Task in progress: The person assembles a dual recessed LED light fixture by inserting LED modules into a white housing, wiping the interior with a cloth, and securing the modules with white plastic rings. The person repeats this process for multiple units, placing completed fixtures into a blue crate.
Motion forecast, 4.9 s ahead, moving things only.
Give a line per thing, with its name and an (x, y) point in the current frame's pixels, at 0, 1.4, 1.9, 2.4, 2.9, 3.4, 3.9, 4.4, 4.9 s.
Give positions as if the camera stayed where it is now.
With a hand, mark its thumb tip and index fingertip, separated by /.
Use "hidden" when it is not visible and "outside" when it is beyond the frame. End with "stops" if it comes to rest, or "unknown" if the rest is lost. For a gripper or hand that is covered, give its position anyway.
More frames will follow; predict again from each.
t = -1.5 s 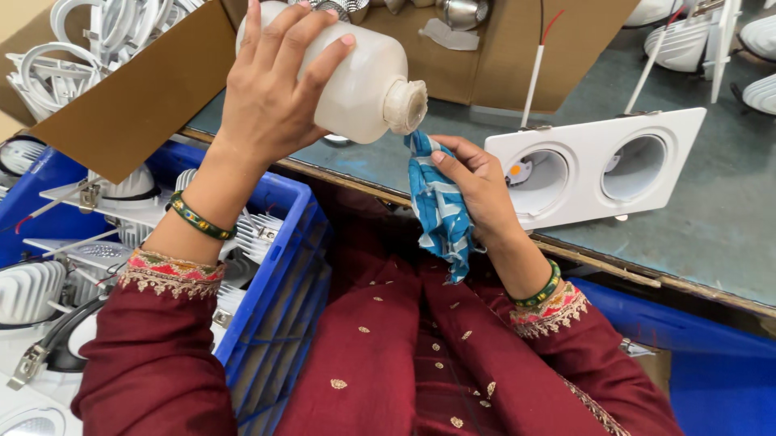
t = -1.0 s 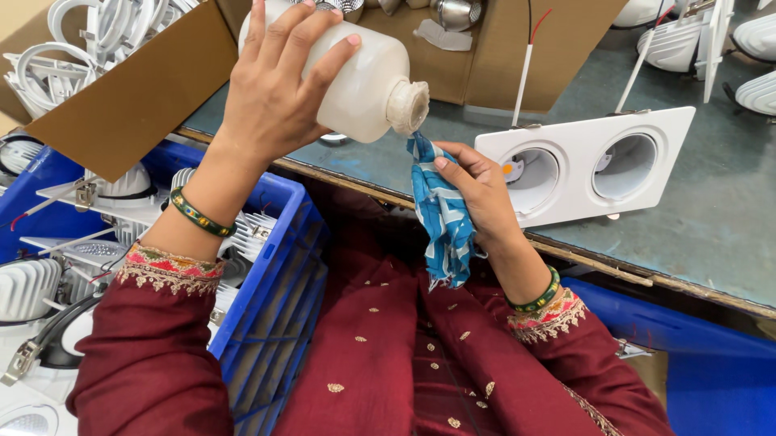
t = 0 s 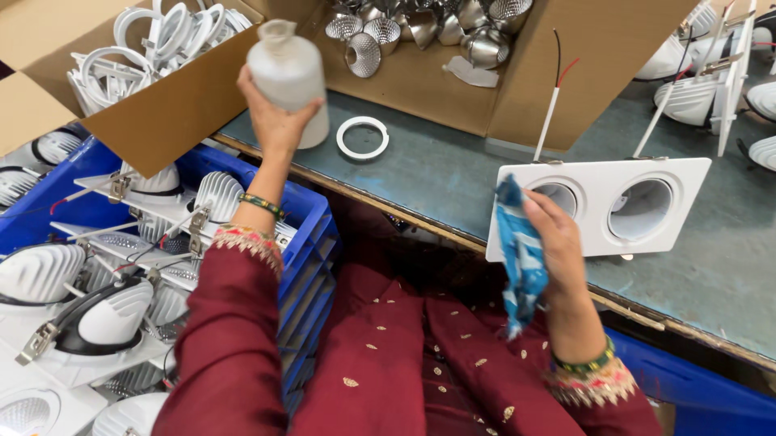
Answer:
translucent white plastic bottle: (289, 87) (315, 97) stops
blue and white patterned cloth: (519, 252) (638, 260) (629, 253) (595, 269) (611, 269) (599, 267) (623, 254) (594, 272) (627, 271)
white dual recessed LED fixture: (597, 208) (608, 184) (610, 179) (605, 187) (608, 189) (609, 192) (607, 189) (604, 191) (613, 192)
left hand: (323, 101)/(252, 59) (529, 214)/(538, 172) (530, 213)/(540, 172) (528, 214)/(538, 174) (527, 213)/(536, 172) (527, 210)/(536, 174) (524, 209)/(534, 175) (523, 208)/(533, 176) (521, 208)/(528, 172)
right hand: (528, 206)/(514, 193) (556, 219)/(554, 204) (552, 225)/(556, 223) (529, 219)/(528, 209) (544, 221)/(543, 211) (538, 223)/(534, 208) (546, 219)/(542, 207) (533, 224)/(531, 209) (652, 239)/(657, 221)

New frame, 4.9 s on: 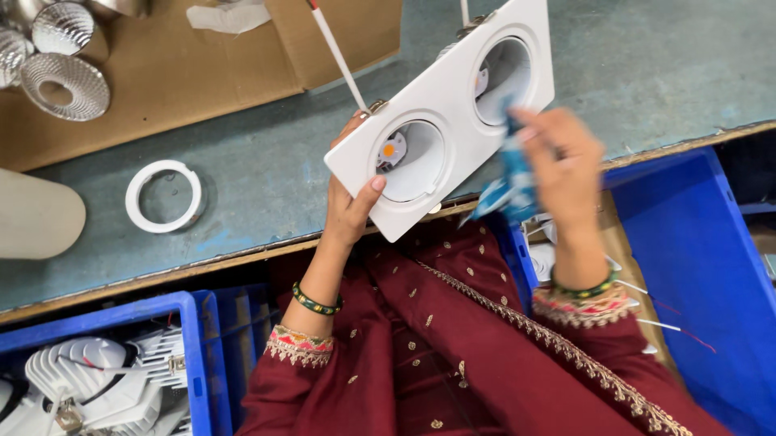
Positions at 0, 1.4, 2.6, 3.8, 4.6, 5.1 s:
blue and white patterned cloth: (512, 179) (568, 97) (548, 112) (565, 97) (539, 94) (605, 106)
white dual recessed LED fixture: (453, 119) (448, 112) (444, 110) (438, 114) (452, 115) (467, 112)
left hand: (380, 181)/(363, 126) (390, 187)/(360, 134) (388, 192)/(357, 132) (382, 197)/(351, 141) (396, 196)/(364, 140) (403, 189)/(376, 127)
right hand: (516, 133)/(511, 112) (490, 87)/(472, 75) (477, 93)/(462, 80) (495, 76)/(484, 63) (551, 79)/(538, 71) (644, 62)/(656, 61)

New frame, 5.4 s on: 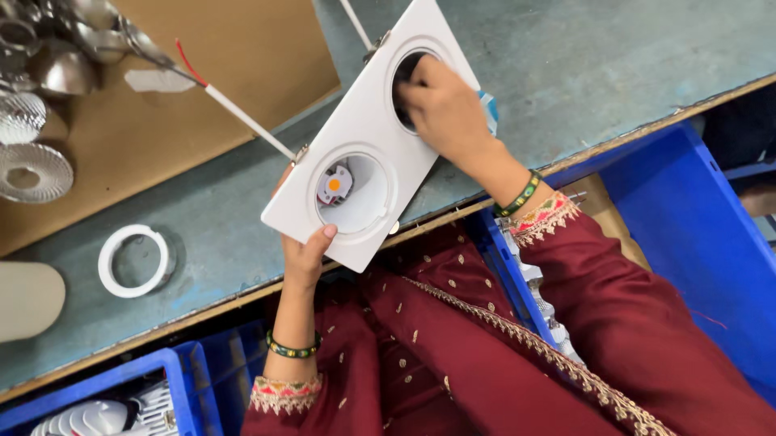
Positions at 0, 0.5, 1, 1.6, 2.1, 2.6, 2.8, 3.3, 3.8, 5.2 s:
blue and white patterned cloth: (489, 111) (487, 102) (483, 111) (414, 211) (406, 192) (400, 207) (373, 219) (480, 134) (525, 154) (525, 154)
white dual recessed LED fixture: (383, 140) (383, 140) (380, 137) (379, 140) (376, 138) (371, 140) (368, 140) (370, 142) (360, 155) (356, 176)
left hand: (335, 230)/(301, 174) (340, 230)/(307, 174) (338, 227)/(305, 169) (338, 230)/(310, 163) (337, 228)/(312, 166) (334, 228)/(306, 164) (330, 226)/(300, 162) (334, 221)/(297, 162) (347, 245)/(283, 173) (234, 167)/(272, 155)
right hand: (415, 101)/(403, 92) (419, 110)/(399, 106) (412, 106)/(401, 100) (359, 199)/(340, 182) (357, 194)/(336, 180) (356, 208)/(335, 199) (396, 173)/(383, 159) (524, 96)/(522, 82) (444, 138)/(457, 135) (378, 168)/(354, 151)

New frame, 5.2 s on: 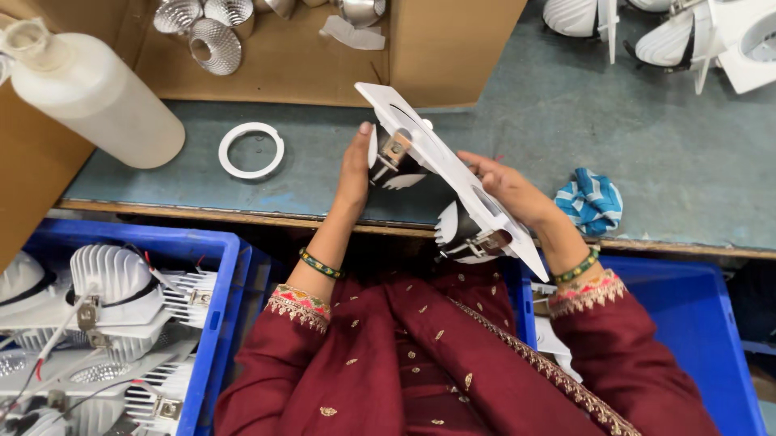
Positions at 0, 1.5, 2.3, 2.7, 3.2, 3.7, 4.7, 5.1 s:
white dual recessed LED fixture: (449, 179) (447, 141) (438, 151) (431, 144) (434, 141) (422, 134) (433, 137) (453, 137)
left hand: (361, 127)/(385, 135) (404, 201)/(392, 156) (385, 210)/(380, 177) (380, 205)/(374, 180) (378, 208)/(375, 186) (376, 197)/(373, 177) (389, 198)/(384, 173) (405, 186)/(401, 159)
right hand: (475, 179)/(455, 160) (480, 171)/(477, 156) (466, 184)/(449, 179) (446, 201)/(436, 189) (445, 200)/(436, 193) (450, 202)/(435, 210) unknown

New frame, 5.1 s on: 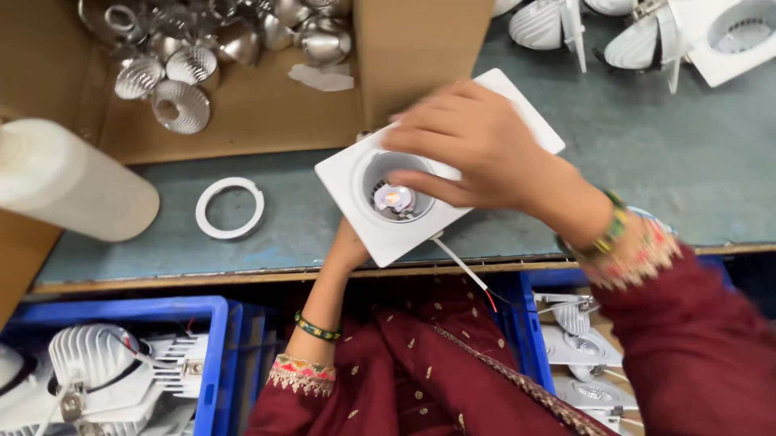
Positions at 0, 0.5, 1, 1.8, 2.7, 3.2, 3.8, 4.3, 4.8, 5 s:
white dual recessed LED fixture: (439, 167) (422, 168) (439, 169) stops
silver faceted reflector cup: hidden hidden hidden hidden (371, 154) (413, 199) (403, 197) (405, 198) (396, 195) (397, 196)
left hand: (400, 224)/(390, 197) (384, 229)/(377, 203) (395, 233)/(388, 209) (400, 220)/(391, 198) (399, 220)/(391, 196) (406, 224)/(397, 203) (408, 233)/(395, 201) stops
right hand: (398, 182)/(387, 142) outside (289, 36)/(294, 20) (302, 84)/(307, 71) (385, 194)/(356, 121) (419, 236)/(400, 176) (421, 231)/(403, 203) (404, 225)/(402, 183) (405, 220)/(398, 194) (396, 224)/(400, 193)

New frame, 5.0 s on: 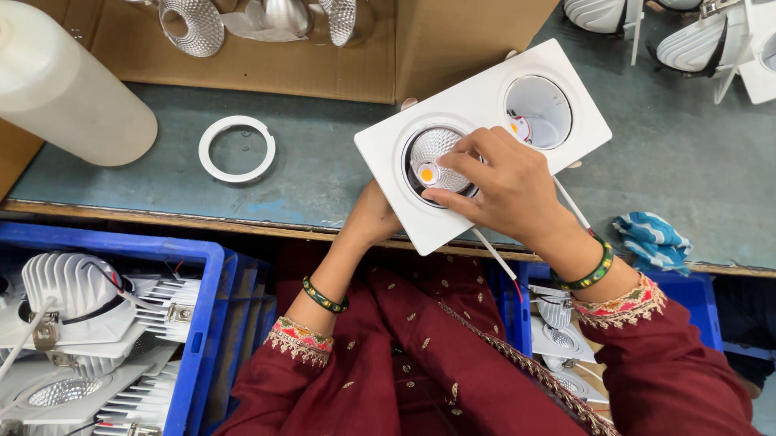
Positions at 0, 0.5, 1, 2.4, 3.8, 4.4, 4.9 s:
white dual recessed LED fixture: (485, 142) (486, 145) (494, 152) (492, 135) (503, 144) (504, 141) (507, 149)
silver faceted reflector cup: (439, 162) (440, 167) (446, 175) (449, 145) (469, 175) (467, 174) (473, 180)
white plastic ring: (236, 149) (236, 149) (236, 149) (226, 157) (490, 172) (474, 171) (473, 182)
left hand: (427, 207)/(423, 173) (428, 210)/(421, 171) (429, 213)/(424, 176) (429, 214)/(424, 178) (463, 214)/(447, 192) (458, 212)/(446, 194) (460, 222)/(448, 195)
right hand: (430, 193)/(444, 161) (441, 206)/(443, 169) (439, 212)/(432, 165) (267, 177)/(260, 174) (470, 215)/(485, 131) (456, 212)/(476, 133) (437, 163)/(485, 65)

